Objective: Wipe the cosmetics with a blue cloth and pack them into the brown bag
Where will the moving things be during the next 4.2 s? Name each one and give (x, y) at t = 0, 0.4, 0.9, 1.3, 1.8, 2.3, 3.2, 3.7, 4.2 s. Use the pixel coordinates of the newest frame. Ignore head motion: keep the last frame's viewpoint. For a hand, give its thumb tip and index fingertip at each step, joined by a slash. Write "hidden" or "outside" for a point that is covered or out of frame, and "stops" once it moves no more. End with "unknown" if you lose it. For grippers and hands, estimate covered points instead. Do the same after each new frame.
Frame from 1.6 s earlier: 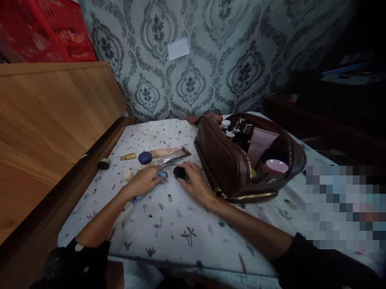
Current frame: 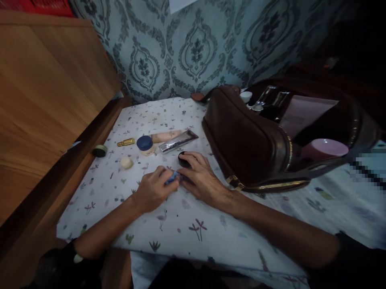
blue cloth: (171, 177) (152, 172) (154, 170) (164, 174) (152, 175) (167, 177) (143, 176) (151, 177) (144, 181)
pink lip gloss tube: (178, 176) (169, 173) (171, 174) (173, 175) (169, 176) (175, 176) (166, 177) (168, 178) (165, 181)
left hand: (175, 180)/(177, 179) (154, 173)/(157, 174) (157, 172)/(162, 170) (167, 175)/(167, 177) (155, 176)/(159, 175) (167, 179)/(171, 178) (144, 180)/(149, 178) (153, 179)/(159, 177) (147, 183)/(153, 180)
right hand: (181, 178)/(177, 175) (179, 178)/(177, 176) (181, 179)/(176, 176) (180, 180)/(175, 177) (176, 180)/(174, 177) (178, 178)/(174, 177) (175, 183)/(170, 177) (176, 183)/(169, 177) (174, 187)/(175, 183)

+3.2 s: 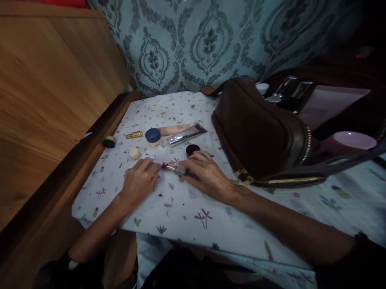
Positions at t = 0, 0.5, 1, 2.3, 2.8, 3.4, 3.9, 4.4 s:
blue cloth: (151, 166) (159, 167) (152, 170) (158, 176) (163, 168) (177, 149) (185, 148) (180, 171)
pink lip gloss tube: (174, 168) (175, 169) (173, 172) (174, 173) (187, 159) (194, 156) (207, 147) (204, 156)
left hand: (152, 169)/(157, 169) (161, 169)/(167, 168) (156, 173)/(161, 170) (165, 177)/(166, 164) (178, 155)/(172, 152) (190, 142)/(182, 140) (194, 140)/(183, 134) (189, 140)/(180, 147)
right hand: (183, 174)/(178, 168) (183, 174)/(176, 167) (181, 177)/(182, 174) (183, 178)/(182, 172) (186, 165)/(194, 160) (188, 165)/(192, 163) (192, 159)/(196, 148) (192, 164)/(198, 157)

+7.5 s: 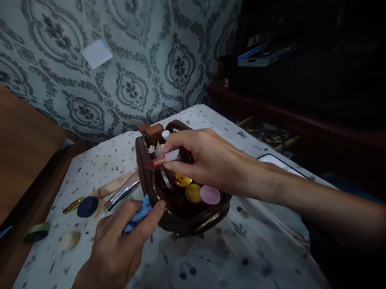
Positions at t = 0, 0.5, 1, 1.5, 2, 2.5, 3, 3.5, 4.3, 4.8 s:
pink lip gloss tube: (164, 159) (162, 160) (162, 163) (160, 141) (154, 164) (159, 178) hidden hidden hidden hidden
left hand: (134, 219)/(164, 205) (136, 219)/(163, 204) (136, 222)/(162, 204) (136, 221)/(161, 205) (139, 222)/(160, 204) (138, 223)/(159, 204) (137, 223)/(159, 204) (140, 225)/(160, 206) (144, 221)/(164, 202) (143, 219)/(166, 201)
right hand: (169, 159)/(166, 162) (164, 162)/(166, 161) (169, 163)/(174, 167) (164, 141)/(161, 142) (162, 169)/(157, 169) (165, 178)/(162, 180) (166, 183)/(157, 185) (163, 185)/(157, 183) (170, 176)/(158, 174) (170, 176)/(163, 178)

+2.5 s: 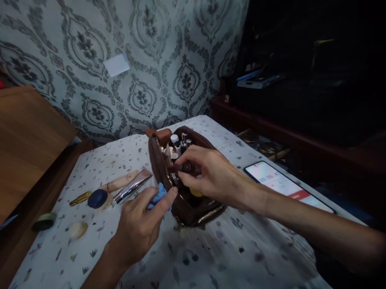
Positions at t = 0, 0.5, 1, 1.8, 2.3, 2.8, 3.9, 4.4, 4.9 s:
right hand: (181, 169)/(178, 170) (177, 177)/(169, 179) (174, 179)/(168, 178) (181, 172)/(169, 170) (181, 171)/(174, 173) (179, 173)/(172, 171) (168, 135)/(165, 135) (169, 136)/(167, 137) (171, 135)/(167, 136)

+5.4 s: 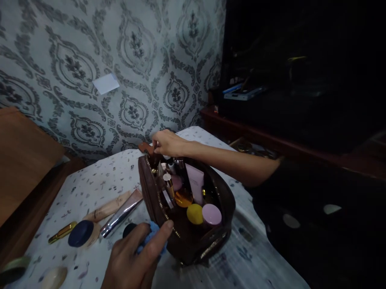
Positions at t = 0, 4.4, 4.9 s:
blue cloth: (153, 236) (147, 241) (159, 256)
left hand: (149, 244)/(168, 221) (144, 244)/(149, 216) (149, 257)/(156, 251)
right hand: (157, 152)/(154, 150) (185, 214)/(198, 225) unknown

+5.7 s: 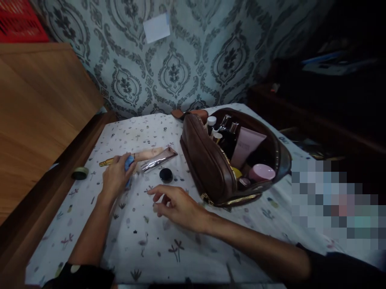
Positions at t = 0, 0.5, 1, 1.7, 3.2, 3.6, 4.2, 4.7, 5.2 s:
blue cloth: (129, 166) (148, 182) (146, 187) (151, 187) (146, 196) (146, 192) (140, 202) (154, 196) (149, 193)
peach jar with navy lid: (146, 179) (158, 192) (158, 204) (162, 196) (163, 192) (163, 185) (156, 198) (167, 181) (161, 183)
left hand: (134, 161)/(130, 154) (153, 184)/(155, 175) (157, 181)/(148, 195) (165, 199)/(170, 186) (161, 190)/(163, 183) (159, 187)/(159, 175) (142, 175)/(153, 173) (167, 191)/(161, 169) (160, 191)/(160, 173)
right hand: (156, 206)/(146, 197) (147, 210)/(151, 178) (154, 215)/(153, 198) (153, 213)/(152, 193) (153, 208)/(161, 185) (159, 189)/(162, 184) (152, 217)/(151, 195) (160, 193)/(161, 175) (162, 189)/(161, 182)

